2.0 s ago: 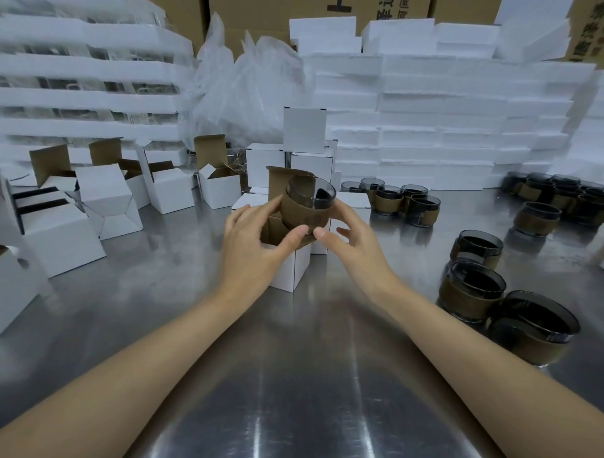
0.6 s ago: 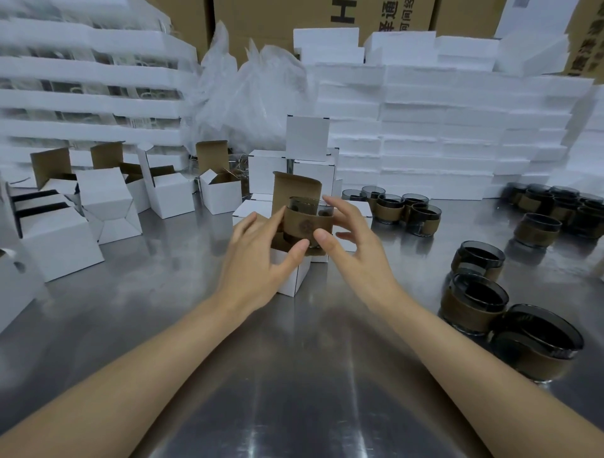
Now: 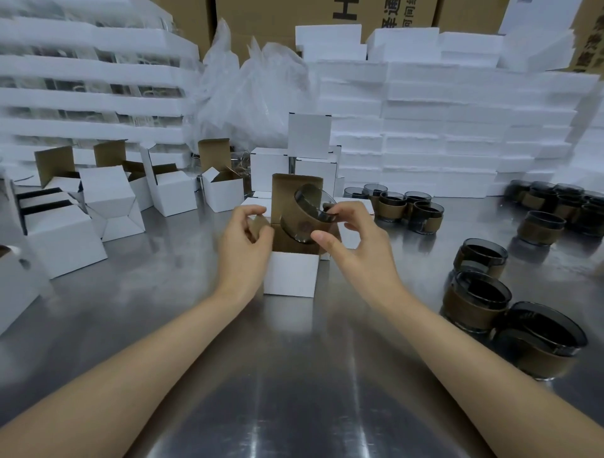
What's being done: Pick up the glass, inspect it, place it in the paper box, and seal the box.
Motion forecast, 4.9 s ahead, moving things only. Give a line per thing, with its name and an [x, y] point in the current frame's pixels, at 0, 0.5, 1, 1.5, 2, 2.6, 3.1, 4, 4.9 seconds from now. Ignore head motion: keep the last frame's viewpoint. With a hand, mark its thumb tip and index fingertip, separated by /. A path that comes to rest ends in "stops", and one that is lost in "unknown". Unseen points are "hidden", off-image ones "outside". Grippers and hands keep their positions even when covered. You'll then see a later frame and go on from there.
smoky glass cup with brown sleeve: [310, 213] [307, 250] [307, 250] hidden hidden hidden hidden hidden hidden
small white paper box: [293, 264] [300, 271] [308, 271] [308, 270] [307, 269] [325, 275] [392, 255] [392, 221] [392, 221]
small white paper box: [62, 238] [62, 238] [62, 238] [62, 238] [62, 238] [62, 238] [62, 238] [62, 238] [89, 234]
left hand: [264, 225]/[265, 208] [270, 223]/[270, 224] [294, 233]/[299, 222] [290, 231]/[302, 231] [295, 228]/[306, 228] [288, 234]/[313, 230] [265, 226]/[292, 236] [204, 217]/[202, 220] [129, 249]/[107, 224]
right hand: [311, 232]/[326, 215] [311, 241]/[308, 232] [329, 225]/[326, 213] [334, 230]/[313, 225] [319, 241]/[311, 230] [321, 280]/[325, 249] [412, 245]/[409, 230] [368, 254]/[369, 249] [368, 255]/[374, 241]

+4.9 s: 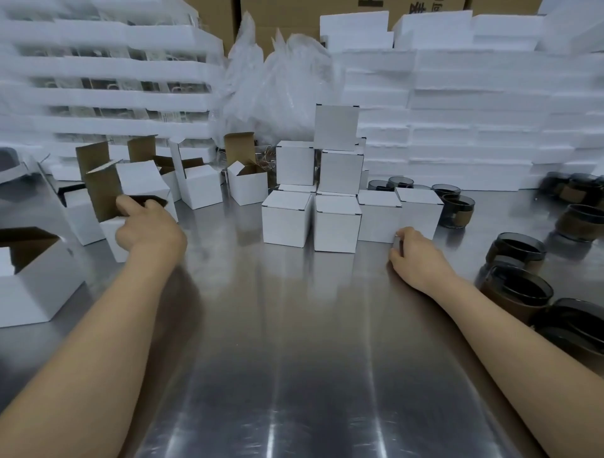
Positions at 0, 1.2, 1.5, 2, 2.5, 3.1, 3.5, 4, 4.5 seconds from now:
small white paper box: [127, 225] [327, 245] [335, 249] [337, 251] [339, 248] [336, 250] [346, 260] stops
smoky glass cup with brown sleeve: [515, 292] [515, 292] [515, 292] [515, 292] [497, 283] [408, 255] [416, 217] [411, 198] [377, 204]
left hand: [162, 239]/[142, 216] [323, 232]/[304, 201] [336, 239]/[303, 209] [338, 239]/[297, 210] [338, 241]/[300, 207] [333, 239]/[306, 204] [347, 248]/[349, 211] [342, 249]/[349, 203] [327, 237]/[323, 193]
right hand: [394, 248]/[400, 234] [358, 254]/[346, 210] [359, 254]/[347, 209] [444, 253]/[443, 242] [443, 257]/[431, 243] [385, 269]/[401, 214] [367, 207]/[391, 189] [349, 217]/[394, 165] [349, 225]/[369, 178]

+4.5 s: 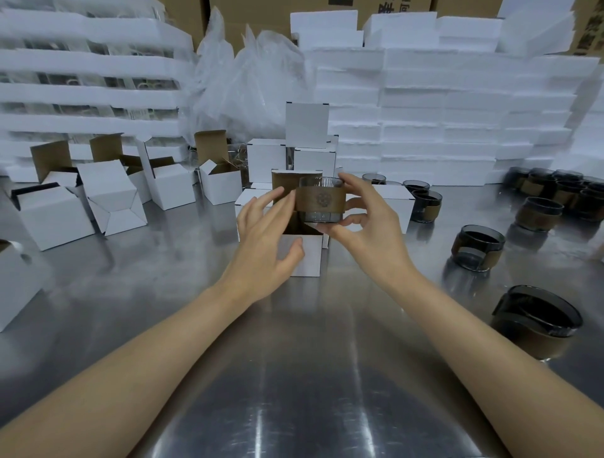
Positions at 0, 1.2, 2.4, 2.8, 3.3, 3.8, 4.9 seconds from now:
smoky glass cup with brown sleeve: [320, 199] [312, 203] [309, 213] [320, 210] [306, 208] [309, 212] [307, 204]
left hand: [297, 235]/[292, 190] [302, 229]/[300, 193] [321, 232]/[276, 162] [320, 230]/[293, 166] [314, 227]/[296, 182] [318, 236]/[298, 179] [318, 226]/[293, 172]
right hand: [318, 222]/[336, 174] [313, 227]/[336, 181] [310, 237]/[311, 214] [314, 235]/[337, 194] [311, 233]/[330, 177] [321, 223]/[330, 184] [325, 206]/[331, 185]

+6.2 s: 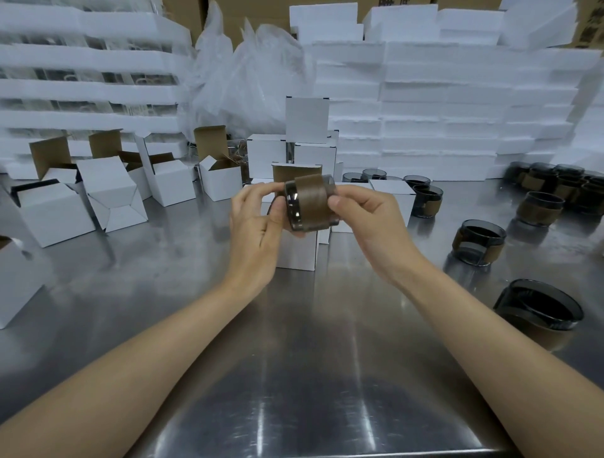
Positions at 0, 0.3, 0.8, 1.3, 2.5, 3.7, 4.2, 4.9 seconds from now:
small white paper box: [296, 247] [293, 241] [307, 249] [307, 251] [314, 255] [306, 251] [308, 164] [326, 155]
smoky glass cup with brown sleeve: [311, 202] [329, 203] [318, 173] [315, 196] hidden hidden hidden hidden
left hand: [278, 194]/[299, 190] [284, 215]/[287, 204] [286, 220]/[283, 210] [280, 220]/[271, 209] [291, 220]/[297, 201] [281, 229]/[308, 212] [270, 202]/[281, 187] [242, 221]/[258, 214]
right hand: [326, 200]/[315, 198] [347, 182]/[336, 186] [330, 191]/[322, 166] [326, 207]/[322, 179] [332, 218]/[322, 201] [315, 269]/[318, 218] [312, 188]/[346, 145] [330, 203]/[322, 197]

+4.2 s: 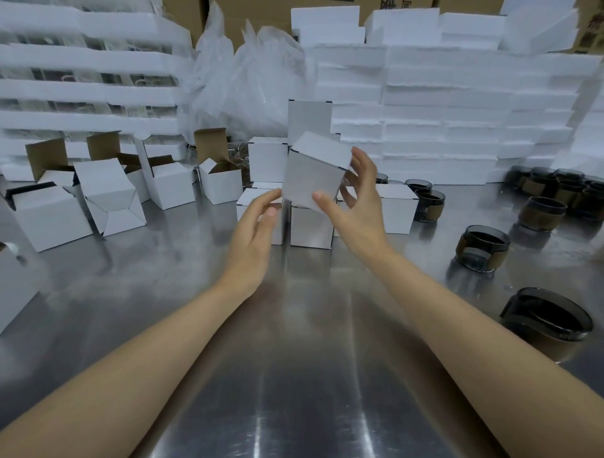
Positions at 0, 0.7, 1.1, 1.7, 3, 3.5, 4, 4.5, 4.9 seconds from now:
small white paper box: [316, 172] [336, 162] stops
small white paper box: [110, 196] [110, 196] [110, 196] [113, 189] [316, 255] stops
smoky glass cup with brown sleeve: [482, 248] [482, 248] [482, 248] [482, 248] [482, 248] [482, 248] [482, 248] [376, 238] [362, 236]
left hand: [273, 208]/[283, 191] [244, 225]/[260, 219] [171, 222]/[144, 213] [161, 202]/[133, 196] [303, 212]/[285, 183] [266, 231]/[277, 202] [282, 215]/[297, 214] [285, 219]/[297, 219] [287, 220]/[299, 222]
right hand: [316, 193]/[349, 150] [333, 208]/[325, 201] [328, 231]/[311, 225] [328, 227]/[309, 224] [339, 206]/[320, 192] [341, 225]/[332, 227] [418, 237]/[433, 218] [379, 228]/[373, 195] [369, 242]/[373, 212]

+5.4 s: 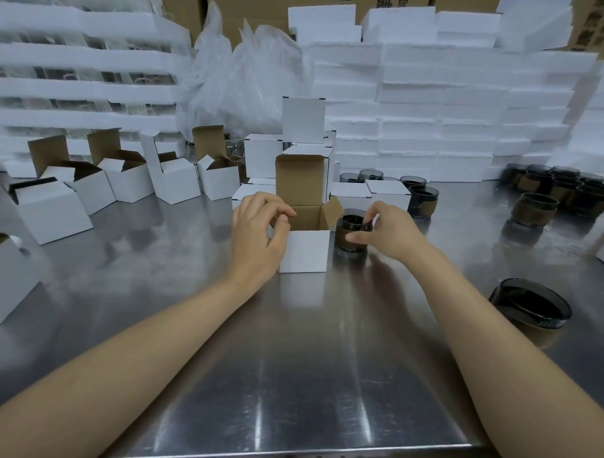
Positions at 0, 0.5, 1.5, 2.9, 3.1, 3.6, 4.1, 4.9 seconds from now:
smoky glass cup with brown sleeve: [354, 231] [353, 230] [360, 166] [302, 198] [303, 194] [312, 201] [311, 203] [312, 196]
left hand: [280, 214]/[292, 217] [279, 215]/[292, 219] [284, 219]/[299, 207] [296, 220]/[281, 179] [302, 218]/[282, 172] [309, 221]/[282, 170] [314, 224]/[289, 177] [302, 214]/[289, 175]
right hand: [345, 232]/[366, 222] [354, 245]/[360, 224] [380, 153]/[368, 160] [294, 226]/[308, 171] [300, 223]/[312, 169] [321, 223]/[326, 165] [316, 228]/[326, 185] [321, 219]/[323, 172]

